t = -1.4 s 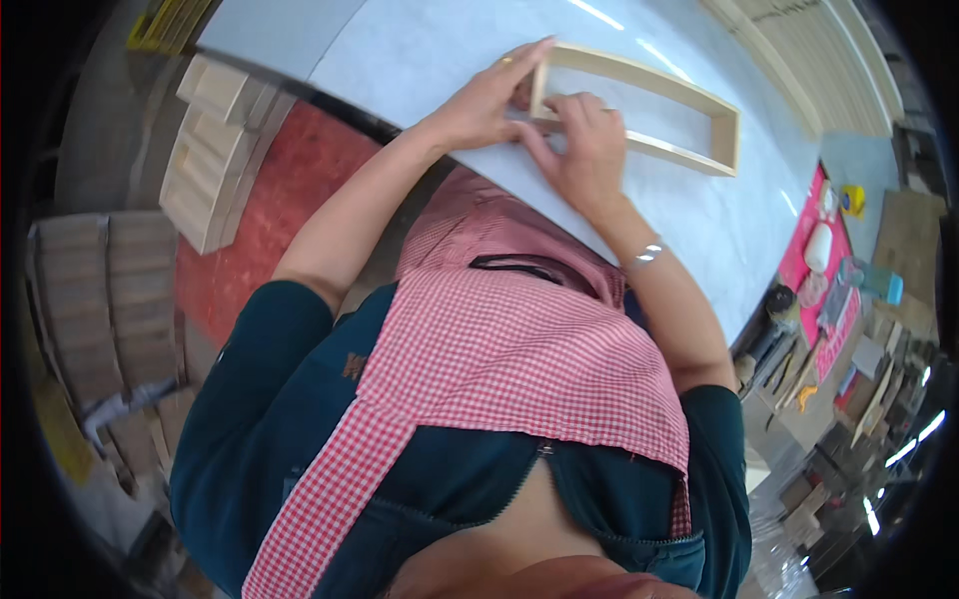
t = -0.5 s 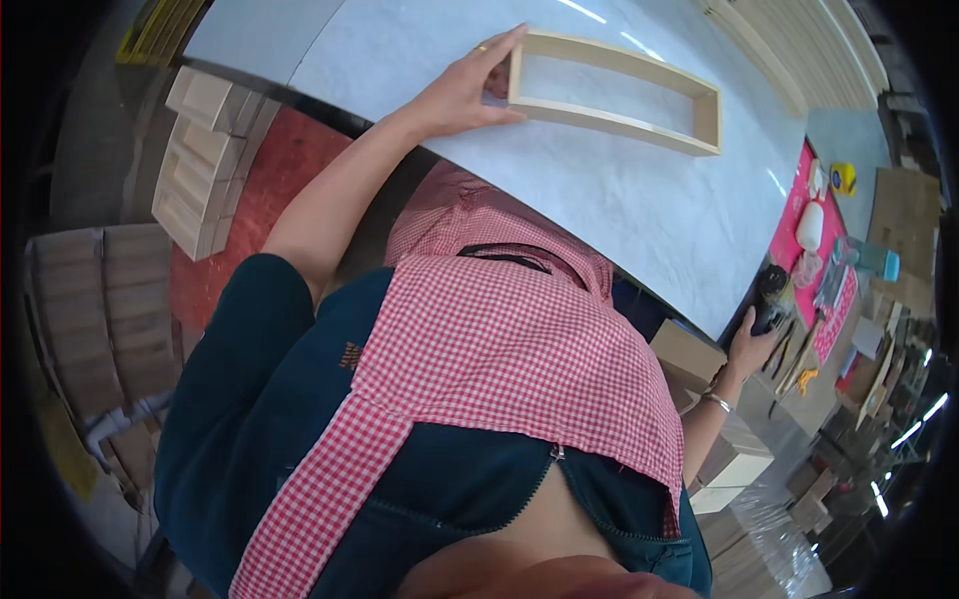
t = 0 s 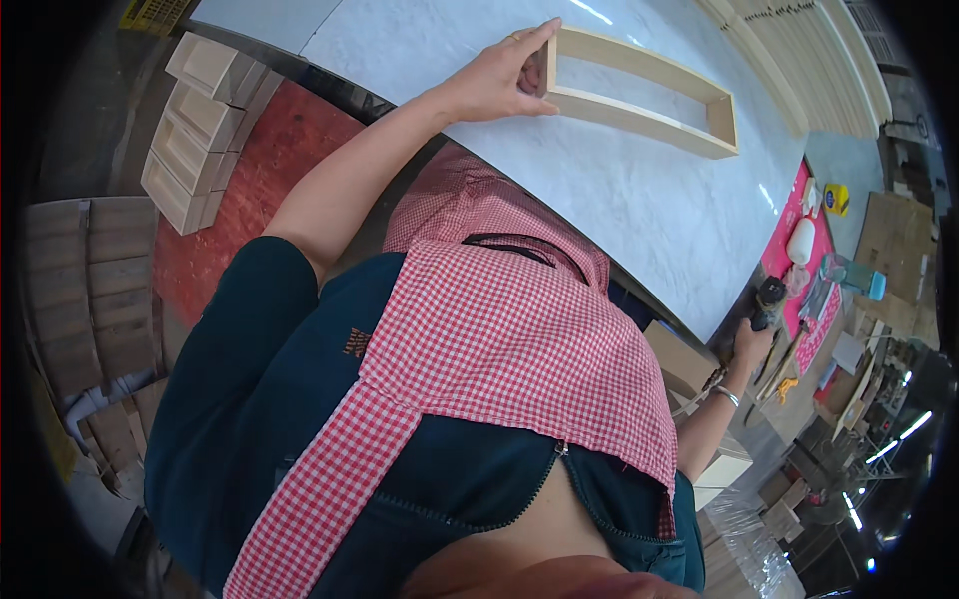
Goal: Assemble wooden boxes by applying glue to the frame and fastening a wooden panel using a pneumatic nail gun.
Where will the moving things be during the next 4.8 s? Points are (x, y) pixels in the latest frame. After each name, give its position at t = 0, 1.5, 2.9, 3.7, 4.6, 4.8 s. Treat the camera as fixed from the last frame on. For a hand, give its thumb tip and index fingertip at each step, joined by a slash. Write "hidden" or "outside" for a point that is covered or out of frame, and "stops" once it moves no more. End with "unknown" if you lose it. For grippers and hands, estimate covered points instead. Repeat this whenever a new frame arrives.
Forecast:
rectangular wooden box frame: (640, 90) (681, 121) (672, 99) (617, 86) (588, 70) (581, 65)
pneumatic nail gun: (767, 307) (685, 242) (671, 241) (761, 322) (765, 328) (767, 330)
white glue bottle with red nozzle: (802, 240) (802, 240) (802, 240) (802, 240) (818, 237) (863, 251)
left hand: (548, 110)/(560, 25) (616, 150)/(589, 68) (622, 115)/(586, 69) (525, 16)/(511, 97) (586, 80)/(567, 82) (592, 113)/(604, 95)
right hand: (749, 320)/(765, 329) (642, 257)/(662, 252) (612, 267)/(656, 252) (747, 339)/(771, 334) (808, 227)/(814, 248) (858, 244)/(856, 257)

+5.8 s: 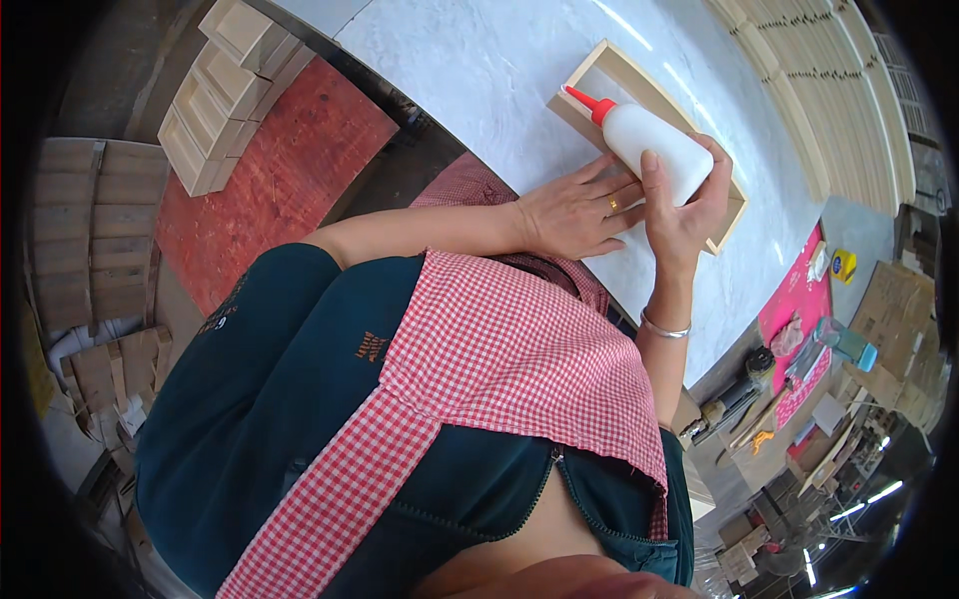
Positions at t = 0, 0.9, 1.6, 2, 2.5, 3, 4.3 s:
white glue bottle with red nozzle: (650, 148) (690, 115) (767, 238) (779, 278) (765, 305) (697, 241) (739, 319)
left hand: (618, 241)/(647, 206) (620, 242)/(643, 207) (626, 245)/(648, 214) (621, 240)/(643, 211) (617, 236)/(641, 208) (622, 239)/(640, 213) (616, 234)/(626, 212)
right hand: (644, 157)/(690, 137) (684, 116)/(727, 115) (758, 231)/(786, 242) (772, 269)/(794, 282) (759, 297)/(780, 308) (694, 244)/(723, 242) (739, 313)/(759, 321)

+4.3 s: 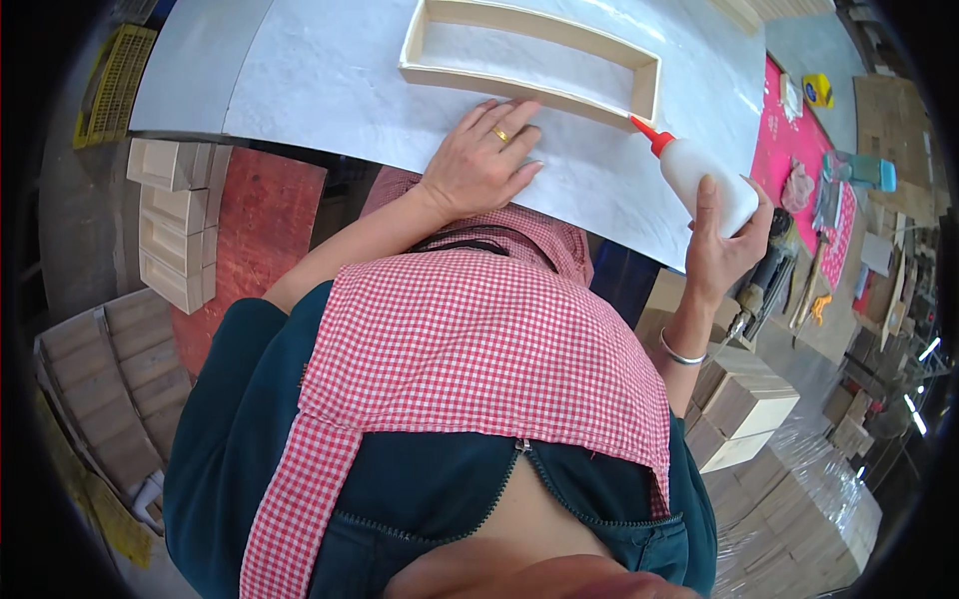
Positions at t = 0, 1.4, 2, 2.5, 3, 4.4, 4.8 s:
rectangular wooden box frame: (532, 57) (532, 57) (532, 57) (532, 57) (555, 91) (536, 89) (531, 83)
white glue bottle with red nozzle: (704, 183) (802, 157) stops
thin wooden panel: hidden hidden (805, 438) (589, 85) (571, 55) (544, 63) (544, 61)
left hand: (535, 161)/(532, 135) (508, 156)/(528, 128) (512, 156)/(531, 128) (490, 54)/(511, 51) (438, 79)/(424, 58) (405, 67)/(398, 70) (416, 75)/(407, 73)
right hand: (706, 177)/(739, 177) (810, 371)/(799, 391) (780, 419)/(769, 439) (655, 191)/(675, 108) (662, 123)/(660, 47) (641, 111)/(665, 79) (649, 140)/(652, 136)

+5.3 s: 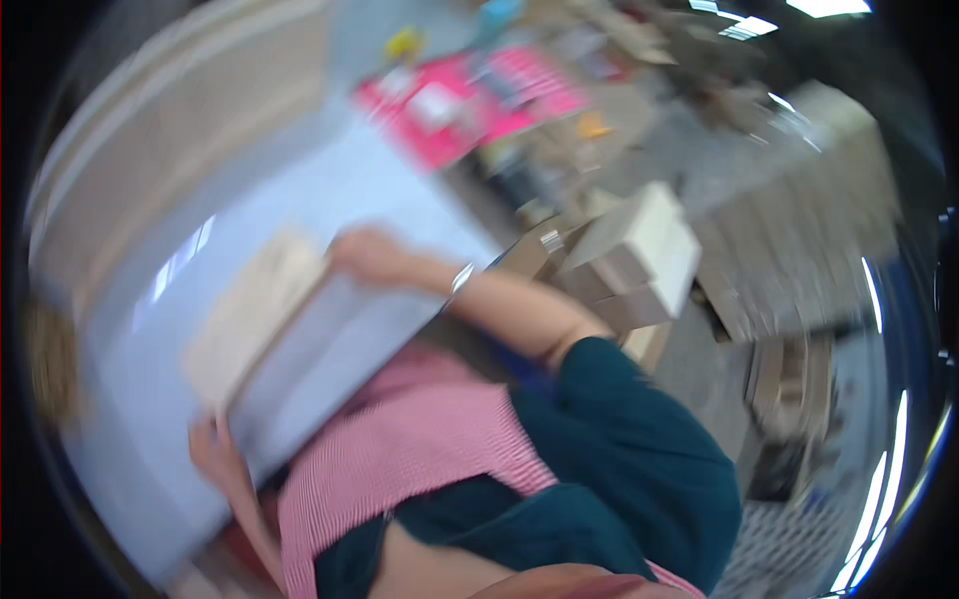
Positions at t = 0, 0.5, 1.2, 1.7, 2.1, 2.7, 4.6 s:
rectangular wooden box frame: (277, 337) (276, 335) (262, 322) (266, 325) (271, 337) (272, 332) (290, 339)
pneumatic nail gun: (517, 183) (517, 183) (517, 183) (517, 183) (517, 183) (517, 183) (395, 211)
thin wooden panel: (255, 319) (258, 315) (258, 307) (263, 310) (269, 325) (268, 324) (277, 338)
left hand: (217, 413)/(215, 415) (227, 425)/(210, 418) (320, 296)/(291, 277) (319, 300)/(291, 280) (323, 305)/(294, 290) (324, 297)/(293, 287) (336, 283)/(305, 264)
right hand: (345, 263)/(340, 260) (353, 261)/(353, 258) (303, 236)/(304, 231) (332, 240)/(332, 238) (355, 272)/(352, 272) (368, 255)/(363, 250) (382, 251)/(398, 242)

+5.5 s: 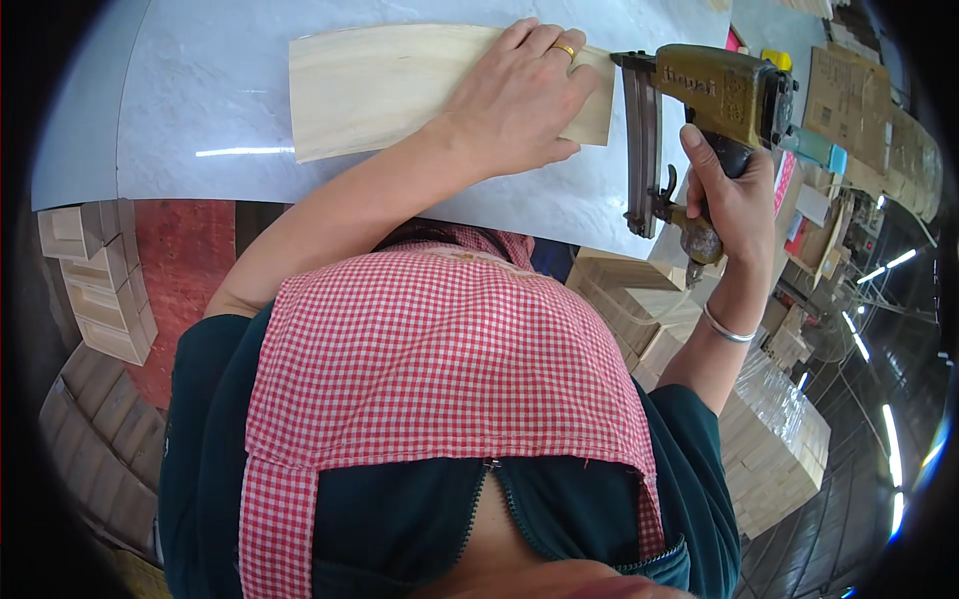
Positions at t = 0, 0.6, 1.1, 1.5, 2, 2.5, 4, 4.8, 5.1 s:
rectangular wooden box frame: (447, 96) (459, 92) (519, 83) (522, 81) (506, 79) (509, 76) (436, 89) (464, 77) (482, 76)
pneumatic nail gun: (704, 120) (721, 170) (673, 209) (664, 199) (646, 205) hidden (521, 85) (516, 38) (645, 47)
thin wooden panel: (447, 87) (459, 81) (521, 74) (525, 74) (522, 69) (522, 63) (467, 73) (490, 65) (502, 66)
left hand: (567, 122)/(569, 83) (363, 131)/(353, 76) (438, 129)/(436, 77) (439, 127)/(436, 77) (413, 137)/(405, 76) (433, 140)/(429, 74) (395, 112)/(344, 76) (439, 116)/(382, 87) (453, 112)/(405, 71)
right hand: (683, 132)/(689, 152) (698, 178)/(701, 198) (649, 219)/(659, 219) (643, 207)/(650, 218) (622, 225)/(644, 210) unknown

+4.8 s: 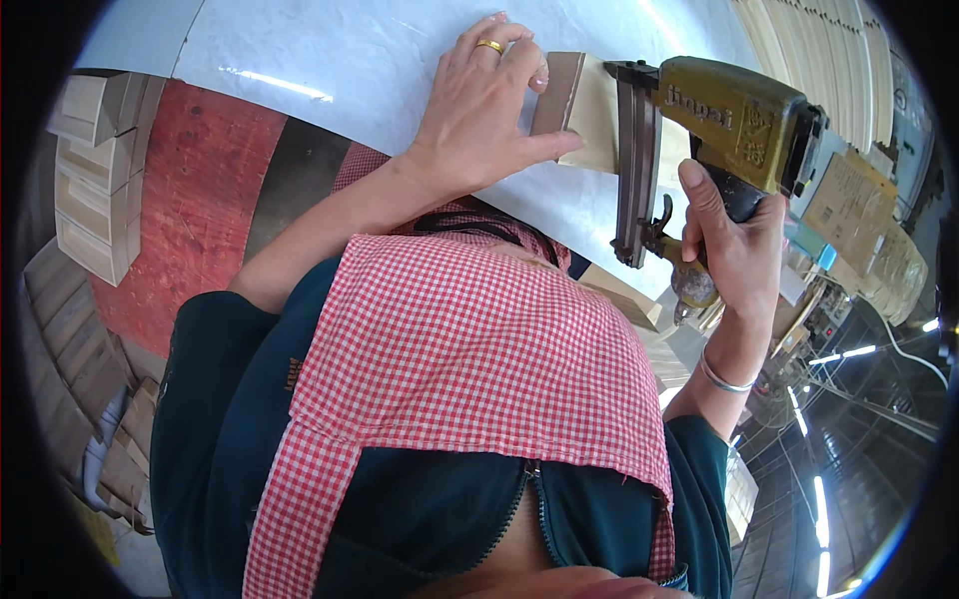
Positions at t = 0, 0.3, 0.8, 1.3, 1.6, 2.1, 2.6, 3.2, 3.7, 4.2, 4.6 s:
rectangular wooden box frame: (599, 114) (619, 122) (626, 129) (621, 131) (628, 127) outside outside (92, 158) (102, 141) (67, 178) hidden
pneumatic nail gun: (713, 145) (762, 178) (761, 187) (758, 179) (769, 215) (718, 259) (705, 249) (716, 236) (715, 242) (715, 250) (712, 321)
thin wooden panel: (629, 117) (641, 124) (640, 131) (635, 131) (640, 129) (501, 3) outside (85, 160) (96, 139) hidden hidden
left hand: (561, 136)/(529, 89) (578, 139)/(565, 90) (622, 157)/(647, 124) (622, 156)/(649, 121) (621, 153)/(651, 120) outside (219, 64)/(232, 30) (86, 189)/(86, 181) (92, 165)/(96, 162) (66, 183)/(64, 183) (659, 248)/(652, 237)
right hand: (680, 169)/(691, 172) (736, 185)/(739, 194) (739, 201)/(738, 210) (739, 193)/(738, 206) (748, 222)/(746, 235) (696, 277)/(717, 274) (693, 252)/(711, 261) (693, 258)/(708, 253) (690, 253)/(700, 262) (689, 263)/(694, 269) (706, 330)/(697, 318)

